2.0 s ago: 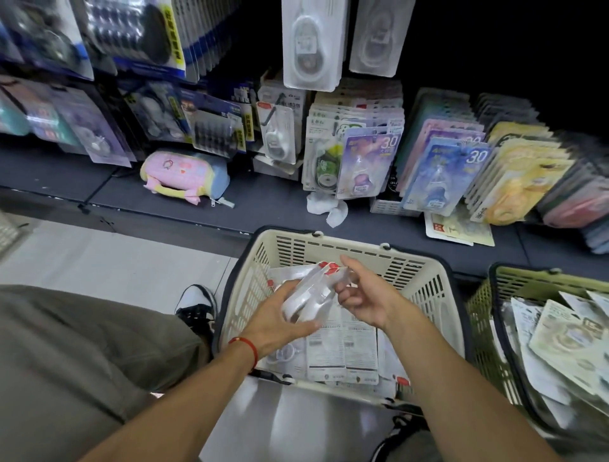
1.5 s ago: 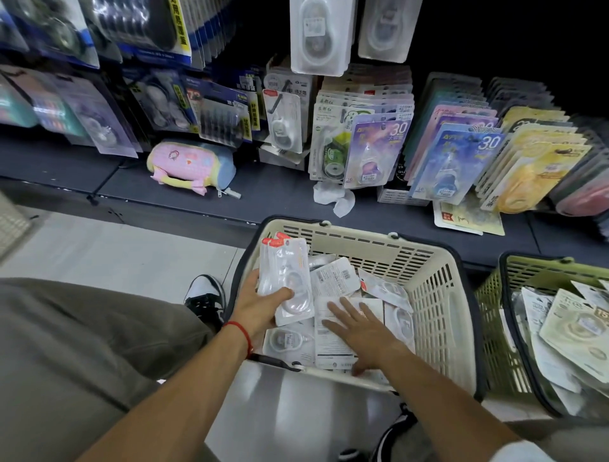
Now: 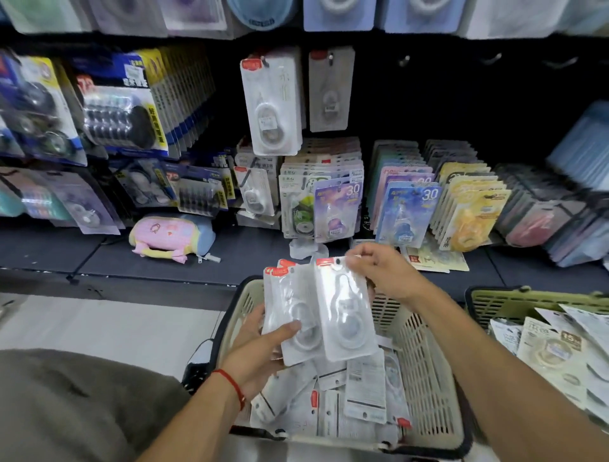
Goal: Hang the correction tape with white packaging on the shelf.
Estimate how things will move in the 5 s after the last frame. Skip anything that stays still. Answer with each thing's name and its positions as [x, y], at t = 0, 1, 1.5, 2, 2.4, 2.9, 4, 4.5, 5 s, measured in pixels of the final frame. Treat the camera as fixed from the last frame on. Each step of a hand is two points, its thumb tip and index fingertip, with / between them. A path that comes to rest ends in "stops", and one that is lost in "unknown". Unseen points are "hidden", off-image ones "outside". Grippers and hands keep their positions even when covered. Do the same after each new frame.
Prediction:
white correction tape pack: [344, 307] [339, 120] [326, 104] [319, 93] hidden hidden hidden hidden hidden
white correction tape pack: [297, 312] [277, 143] [248, 128] [269, 133] [329, 109] [319, 89] hidden hidden hidden
white correction tape pack: hidden hidden hidden hidden [239, 125] [258, 130] [332, 112] hidden hidden
white correction tape pack: hidden [236, 111] [196, 94] [214, 108] [196, 93] [215, 93] [246, 127] [311, 106] [317, 96]
left hand: [301, 326]/[288, 301] [277, 157]/[256, 126] [252, 142]/[229, 112] [267, 144]/[250, 127] [246, 141]/[236, 127] [263, 146]/[254, 131] [257, 159]/[252, 130] [290, 167]/[281, 127] [309, 168]/[299, 120]
right hand: [347, 259]/[347, 264] [346, 130]/[353, 111] [340, 101]/[346, 90] [285, 153]/[292, 161] [337, 125]/[344, 135] [306, 148]/[308, 142] [339, 134]/[356, 135] [322, 133]/[327, 130] [336, 110]/[337, 115]

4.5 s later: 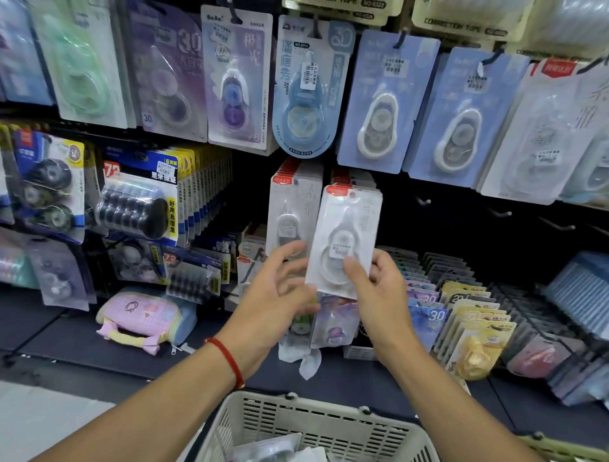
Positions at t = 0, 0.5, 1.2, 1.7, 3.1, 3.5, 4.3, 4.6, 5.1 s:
white correction tape pack: [344, 240] [352, 235] [336, 211] [330, 200] [352, 281] stops
left hand: [310, 289]/[305, 246] [333, 297]/[326, 244] [291, 292]/[296, 239] [281, 291]/[292, 242] outside outside outside outside outside
right hand: [346, 257]/[349, 253] [364, 241]/[361, 242] [337, 259]/[340, 228] [340, 244]/[331, 209] outside outside outside outside outside

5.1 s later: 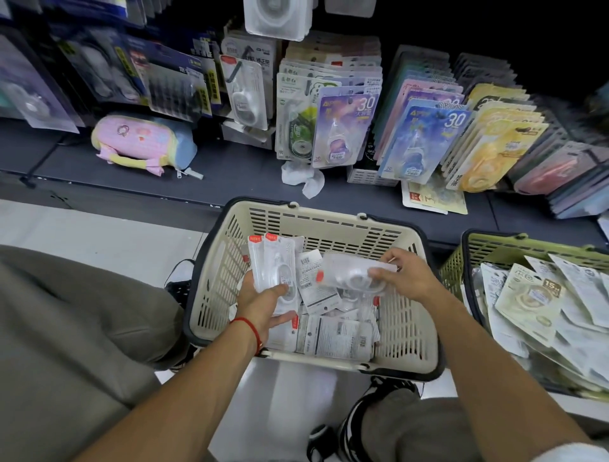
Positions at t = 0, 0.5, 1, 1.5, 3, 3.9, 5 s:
white correction tape pack: [257, 265] [260, 267] [251, 260] [248, 222] outside outside outside
white correction tape pack: [281, 273] [272, 268] [264, 258] [263, 219] outside outside outside
white correction tape pack: [355, 273] [294, 269] [288, 261] [283, 185] outside outside hidden
white correction tape pack: hidden hidden [354, 306] [301, 221] outside hidden hidden
left hand: [289, 287]/[273, 265] [301, 287]/[282, 264] [293, 284]/[268, 257] [301, 249]/[275, 217] outside outside [270, 5]/outside
right hand: [368, 271]/[380, 268] [329, 282]/[330, 297] [355, 302]/[363, 300] [309, 213]/[313, 204] outside outside outside

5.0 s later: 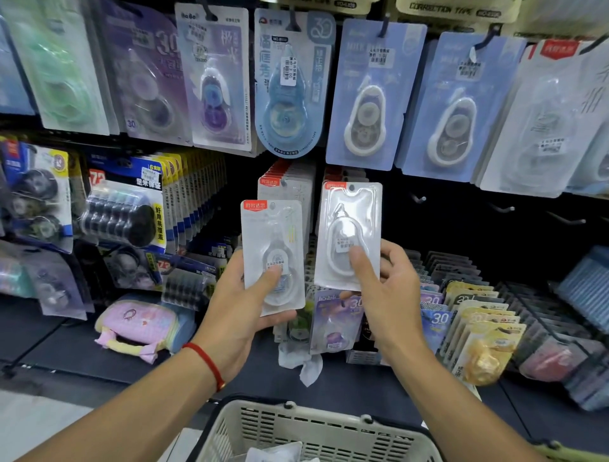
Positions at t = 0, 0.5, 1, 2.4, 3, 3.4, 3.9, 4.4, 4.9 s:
white correction tape pack: [273, 255] [289, 257] [343, 240] [331, 290] stops
white correction tape pack: [348, 236] [343, 216] hidden hidden hidden hidden hidden hidden hidden
left hand: [277, 266]/[274, 245] [287, 280]/[283, 258] [317, 300]/[303, 245] [271, 342]/[296, 300] outside outside outside outside outside
right hand: [354, 247]/[361, 241] [322, 271]/[323, 269] [347, 257]/[353, 247] [336, 308]/[329, 298] outside outside outside outside outside

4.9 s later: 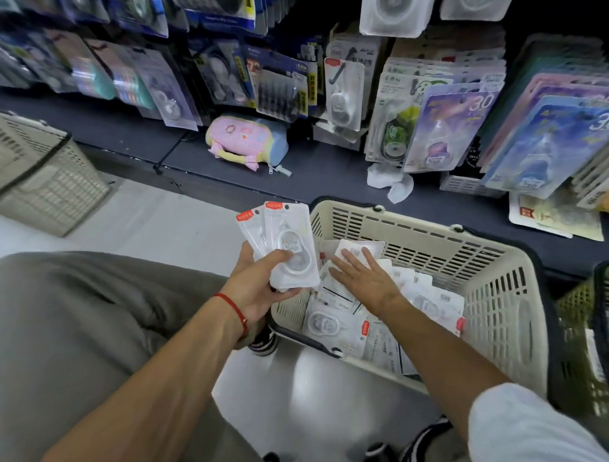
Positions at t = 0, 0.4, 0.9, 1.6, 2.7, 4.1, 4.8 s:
white correction tape pack: [253, 233] [275, 231] [286, 246] [289, 239] [334, 191] outside outside
white correction tape pack: [291, 245] [309, 244] [305, 252] [309, 246] [356, 199] outside outside
white correction tape pack: hidden [386, 270] [328, 261] [329, 256] [377, 215] outside outside
white correction tape pack: hidden hidden hidden [380, 309] [457, 208] outside outside
left hand: [293, 256]/[278, 235] [312, 260]/[298, 237] [331, 275]/[309, 249] [332, 271]/[308, 242] [384, 237]/[357, 194] outside [433, 4]/outside
right hand: [364, 288]/[331, 264] [398, 262]/[395, 275] [364, 287]/[362, 294] [384, 267]/[387, 272] [503, 160]/[478, 178] outside [447, 24]/[450, 24]

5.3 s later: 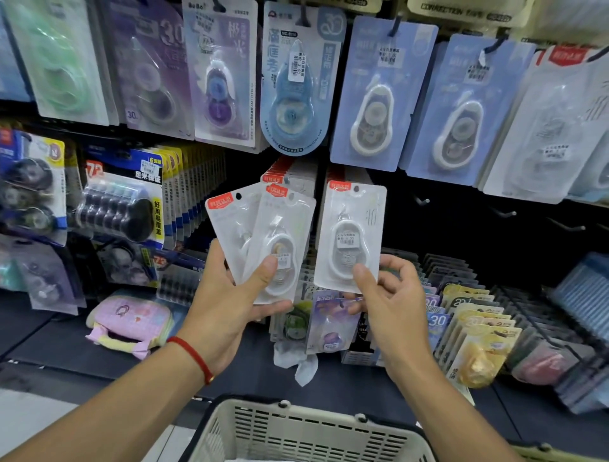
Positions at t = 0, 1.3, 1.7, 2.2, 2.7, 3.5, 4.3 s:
white correction tape pack: [233, 231] [274, 256] [274, 257] [308, 262] [349, 241] [341, 226] [341, 226]
white correction tape pack: [279, 244] [354, 236] [353, 239] [354, 224] hidden hidden hidden
left hand: [274, 260]/[254, 230] [282, 261]/[277, 240] [281, 264]/[277, 241] [309, 284]/[300, 256] [310, 299]/[311, 255] [291, 292]/[294, 239] [236, 450]/[246, 398]
right hand: [357, 263]/[371, 261] [367, 256]/[372, 236] [369, 256]/[372, 239] [312, 295]/[321, 282] [355, 267]/[360, 254] [332, 287]/[335, 245] outside

